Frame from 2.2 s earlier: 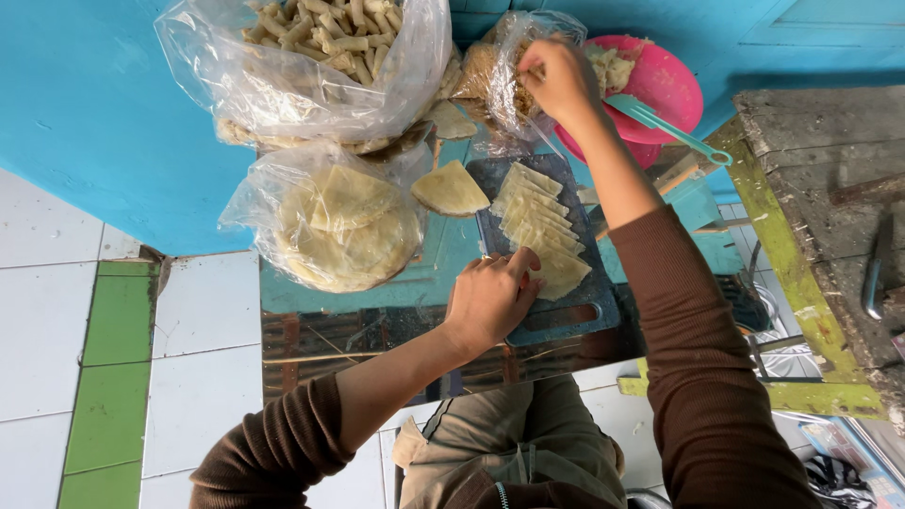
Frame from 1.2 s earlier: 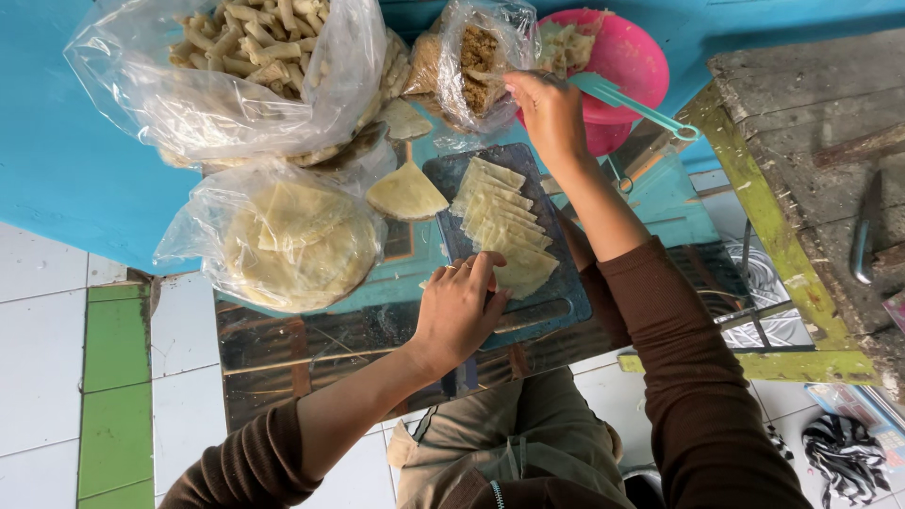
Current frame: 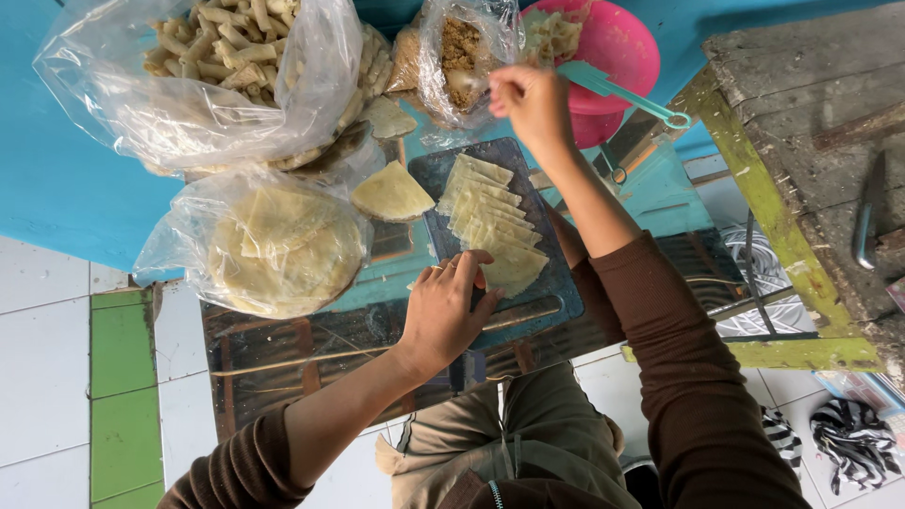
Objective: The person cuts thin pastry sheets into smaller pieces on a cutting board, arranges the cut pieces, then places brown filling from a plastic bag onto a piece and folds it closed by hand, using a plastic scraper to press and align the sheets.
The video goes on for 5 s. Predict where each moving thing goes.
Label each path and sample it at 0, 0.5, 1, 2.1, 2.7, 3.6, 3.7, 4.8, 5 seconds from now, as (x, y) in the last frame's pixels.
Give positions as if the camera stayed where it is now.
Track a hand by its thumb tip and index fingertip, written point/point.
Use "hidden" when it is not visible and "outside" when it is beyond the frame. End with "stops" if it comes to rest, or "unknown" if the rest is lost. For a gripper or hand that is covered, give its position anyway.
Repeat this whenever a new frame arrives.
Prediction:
small clear plastic spoon: (474, 85) (479, 78) (477, 77) (481, 82) (548, 253) (545, 272) (546, 265) (484, 112) (484, 112)
right hand: (490, 75)/(484, 71) (485, 72)/(479, 67) (490, 68)/(486, 61) (493, 70)/(487, 60) (592, 253)/(585, 241) (584, 282)/(580, 273) (583, 280)/(579, 269) (542, 199)/(543, 188) (549, 187)/(563, 174)

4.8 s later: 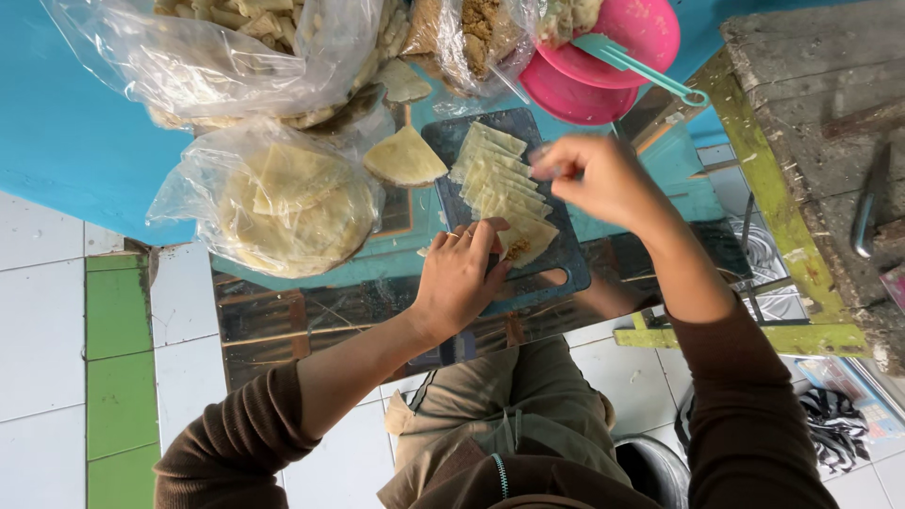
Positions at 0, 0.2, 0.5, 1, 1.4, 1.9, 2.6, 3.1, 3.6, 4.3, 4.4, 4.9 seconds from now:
triangular pastry wrapper: (527, 240) (527, 240) (527, 240) (525, 242) (515, 239) (511, 244) (510, 241) (513, 242) (509, 241) (507, 225) (505, 222) (505, 214)
left hand: (504, 265)/(502, 228) (505, 266)/(503, 228) (504, 266)/(502, 227) (504, 267)/(503, 226) (503, 267)/(506, 250) (500, 244)/(497, 238) (500, 246)/(495, 241) (501, 244)/(492, 242) (494, 239)/(491, 239) (493, 232)/(486, 228) (490, 226)/(484, 223) (498, 234)/(477, 212)
right hand: (556, 172)/(558, 160) (563, 159)/(578, 148) (597, 166)/(608, 148) (549, 242)/(563, 232) (533, 251)/(538, 241) (521, 249)/(520, 242) (523, 236)/(524, 224) (532, 236)/(532, 231) (528, 242)/(524, 232) (524, 226)/(522, 217) (523, 221)/(522, 212) (526, 215)/(515, 205)

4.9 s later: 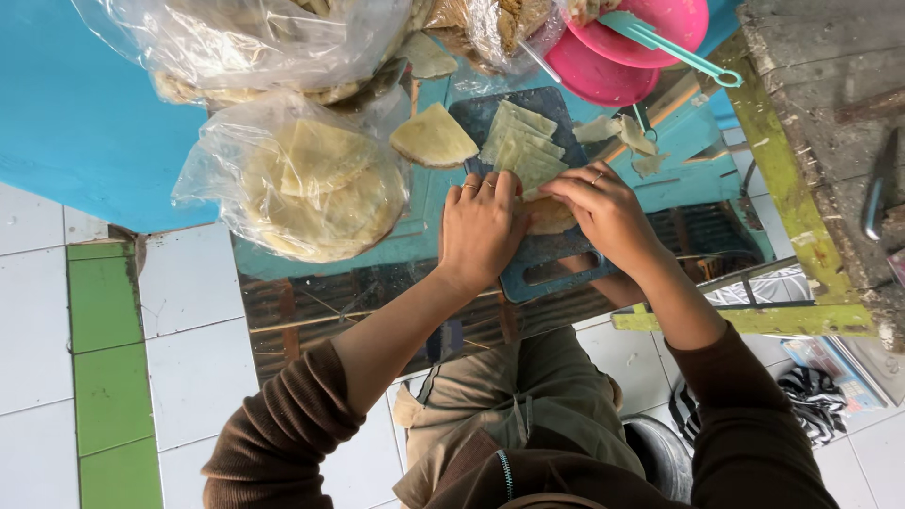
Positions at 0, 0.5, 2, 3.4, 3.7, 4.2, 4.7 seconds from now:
small clear plastic spoon: (536, 58) (536, 58) (528, 37) (563, 91) (574, 205) (572, 212) (578, 207)
triangular pastry wrapper: (534, 195) (575, 176) hidden hidden hidden hidden hidden
right hand: (560, 196)/(550, 185) (598, 175)/(580, 161) (535, 45)/(535, 36) (604, 116)/(595, 109) (620, 222)/(610, 211) (608, 224)/(604, 210) (630, 214)/(626, 206)

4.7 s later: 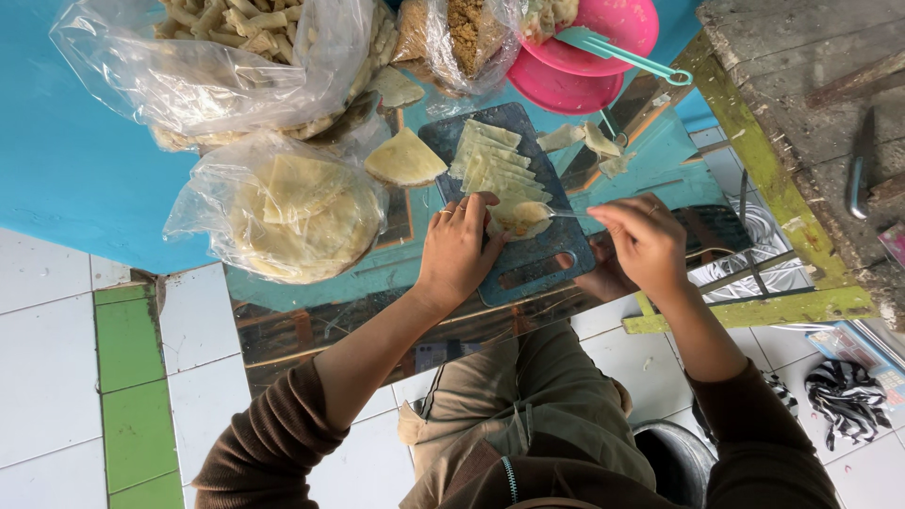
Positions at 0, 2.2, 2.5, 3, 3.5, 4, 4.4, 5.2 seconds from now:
small clear plastic spoon: (552, 212) hidden (501, 19) (494, 85) stops
left hand: (506, 236)/(491, 203) (497, 233)/(496, 198) (501, 236)/(498, 198) (506, 238)/(497, 199) (503, 243)/(500, 206) (508, 243)/(514, 229) (506, 243)/(510, 223) (489, 229)/(494, 202)

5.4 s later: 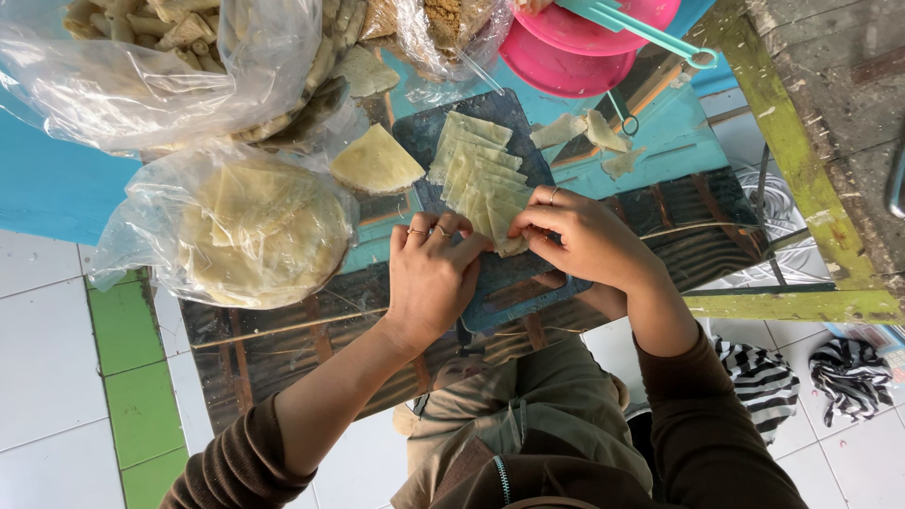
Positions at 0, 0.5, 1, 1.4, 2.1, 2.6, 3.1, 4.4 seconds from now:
left hand: (475, 255)/(485, 248) (495, 257)/(485, 246) (489, 255)/(487, 241) (486, 259)/(486, 239) (481, 253)/(485, 238) (483, 252)/(484, 239) (490, 269)/(490, 243) (483, 249)/(476, 228)
right hand: (528, 238)/(518, 232) (527, 231)/(528, 206) (520, 243)/(517, 215) (514, 245)/(513, 232) (510, 244)/(511, 229) (518, 245)/(518, 232) (530, 254)/(514, 234) (501, 222)/(506, 214)

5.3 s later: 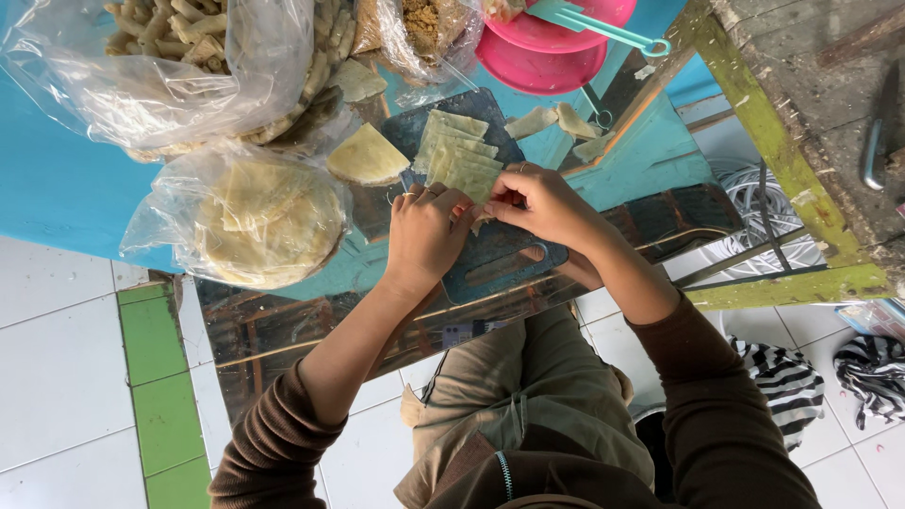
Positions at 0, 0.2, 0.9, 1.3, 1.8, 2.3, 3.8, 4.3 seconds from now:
triangular pastry wrapper: (479, 215) (480, 218) (480, 213) (481, 212) (478, 214) (479, 206) (482, 197) (477, 188)
left hand: (475, 210)/(467, 208) (472, 213)/(466, 207) (466, 208)/(470, 206) (467, 202)/(464, 198) (468, 205)/(469, 204) (469, 198)/(465, 193) (467, 192)/(466, 188) (478, 200)/(449, 173)
right hand: (488, 211)/(498, 201) (489, 214)/(493, 204) (490, 206)/(488, 197) (487, 202)/(488, 194) (482, 205)/(485, 196) (492, 194)/(488, 187) (489, 182)/(485, 176) (488, 178)/(487, 164)

